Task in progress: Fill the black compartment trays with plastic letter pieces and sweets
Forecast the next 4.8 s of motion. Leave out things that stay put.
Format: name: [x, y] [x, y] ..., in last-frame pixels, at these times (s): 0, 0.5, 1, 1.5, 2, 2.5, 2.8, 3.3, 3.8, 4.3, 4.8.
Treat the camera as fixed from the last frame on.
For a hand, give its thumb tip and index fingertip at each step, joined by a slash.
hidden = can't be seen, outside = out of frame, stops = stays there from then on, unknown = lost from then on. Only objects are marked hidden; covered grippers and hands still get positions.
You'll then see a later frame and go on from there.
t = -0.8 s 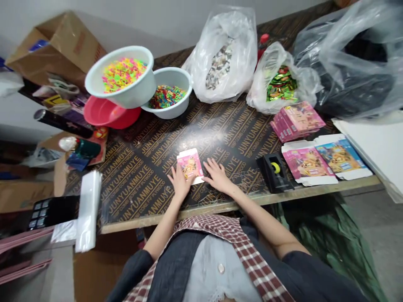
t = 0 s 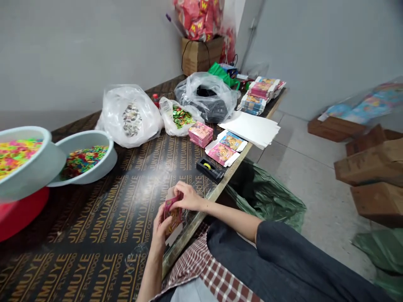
flat pink printed carton: [173, 217] [165, 213] [165, 207] [176, 195] [220, 149] [218, 151] [218, 151] [217, 150] [217, 150] [217, 155] [217, 155]
left hand: [171, 214]/[173, 206] [171, 220]/[170, 206] [166, 210]/[166, 210] [173, 204]/[177, 195] [169, 189]/[161, 180] [168, 189]/[161, 180] [169, 189]/[161, 180] [168, 189]/[161, 180] [169, 189]/[161, 181] [171, 191]/[164, 183] [172, 193]/[164, 184]
right hand: [166, 209]/[176, 197] [174, 202]/[171, 186] [172, 203]/[169, 197] [189, 181]/[189, 183] [224, 146]/[225, 144] [216, 160]/[214, 147] [216, 158]/[214, 147] [215, 160]/[215, 145] [213, 158]/[215, 146] [211, 172]/[208, 155] unknown

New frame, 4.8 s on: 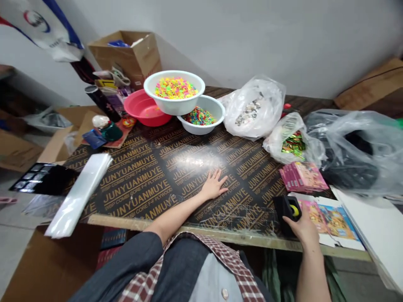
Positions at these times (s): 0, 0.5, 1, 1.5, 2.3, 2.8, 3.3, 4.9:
stack of black compartment trays: [43, 177] [43, 177] [45, 179] [42, 174] [145, 164] [121, 174] [114, 179] [105, 179]
black compartment tray: hidden hidden hidden hidden hidden hidden [129, 145] [135, 135]
left hand: [227, 190]/[226, 177] [123, 156]/[112, 148] [62, 176]/[29, 168] [48, 166]/[59, 164] [63, 136]/[57, 136] [118, 170]/[125, 169] [105, 173]/[112, 171] [102, 175]/[109, 175]

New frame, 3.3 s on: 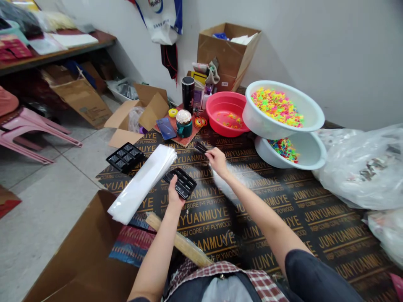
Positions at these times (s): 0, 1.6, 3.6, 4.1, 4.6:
stack of black compartment trays: [181, 183] [176, 181] [128, 224] [139, 220] [185, 199]
black compartment tray: [201, 148] [207, 138] stops
left hand: [178, 175]/[180, 172] [176, 176]/[177, 174] [125, 218]/[117, 206] [134, 211]/[141, 205] [178, 196]/[185, 192]
right hand: [205, 153]/[203, 157] [179, 185]/[181, 184] [156, 212]/[156, 201] [161, 219]/[157, 208] [184, 213]/[184, 203]

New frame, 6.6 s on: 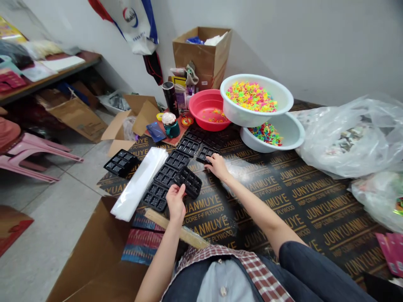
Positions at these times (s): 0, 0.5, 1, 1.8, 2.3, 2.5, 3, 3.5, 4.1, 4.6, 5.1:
stack of black compartment trays: [189, 181] [180, 189] [178, 193] [152, 199] [173, 196] [196, 188] [203, 193] [208, 182] [199, 190] [195, 193] [202, 208]
black compartment tray: hidden hidden hidden hidden [183, 209] [174, 203] stops
left hand: [184, 183]/[179, 188] [177, 192]/[171, 197] [178, 203]/[171, 206] [151, 205]/[144, 212] [174, 206]/[165, 210] [200, 199]/[191, 202] [205, 194]/[197, 198] [214, 190]/[205, 194] [199, 192]/[190, 195] [197, 197]/[189, 200] [207, 221]/[199, 220]
right hand: [204, 163]/[205, 161] [198, 176]/[196, 178] [182, 203]/[183, 206] [182, 205]/[181, 206] [178, 223]/[178, 206] [203, 200]/[200, 199] [234, 155]/[232, 155] [209, 196]/[208, 196] [223, 170]/[223, 165] [225, 188]/[225, 187] [204, 225]/[203, 222]

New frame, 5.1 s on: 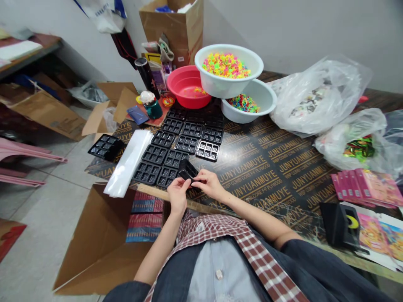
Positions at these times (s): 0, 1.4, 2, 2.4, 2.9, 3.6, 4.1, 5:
stack of black compartment trays: [187, 170] [205, 169] [215, 147] [224, 149] [215, 156] [222, 162] [202, 160] [200, 163]
black compartment tray: hidden hidden hidden hidden hidden [228, 157] [241, 152] [230, 157]
left hand: [191, 178]/[185, 181] [208, 179]/[200, 182] [216, 149]/[207, 151] [228, 152]/[220, 155] [217, 157]/[209, 160] [221, 167]/[214, 169] [203, 164]/[195, 168] [199, 167]/[189, 170]
right hand: [190, 183]/[190, 183] [205, 188]/[201, 180] [236, 135]/[234, 131] [227, 154]/[226, 156] [228, 151]/[229, 146] [232, 167]/[228, 168] [240, 163]/[237, 163] [224, 186]/[225, 187]

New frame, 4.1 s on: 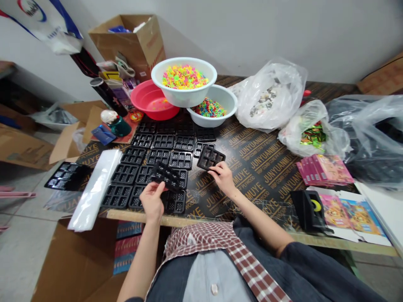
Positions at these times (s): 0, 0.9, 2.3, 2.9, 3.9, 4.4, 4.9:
stack of black compartment trays: [68, 177] [68, 177] [76, 172] [114, 178] [196, 168] [187, 162] [204, 165]
black compartment tray: [211, 159] [205, 164] stops
black compartment tray: hidden hidden hidden hidden [220, 154] [229, 129] [229, 129]
left hand: [166, 181]/[160, 185] [162, 184]/[155, 189] [93, 174]/[59, 165] [91, 181]/[119, 164] [195, 164]/[190, 155] [179, 158]/[187, 154] unknown
right hand: [209, 170]/[207, 171] [198, 196]/[200, 196] [205, 194]/[205, 181] [213, 158]/[218, 148] [222, 154]/[222, 159] [215, 143]/[215, 141] [208, 165]/[209, 167]

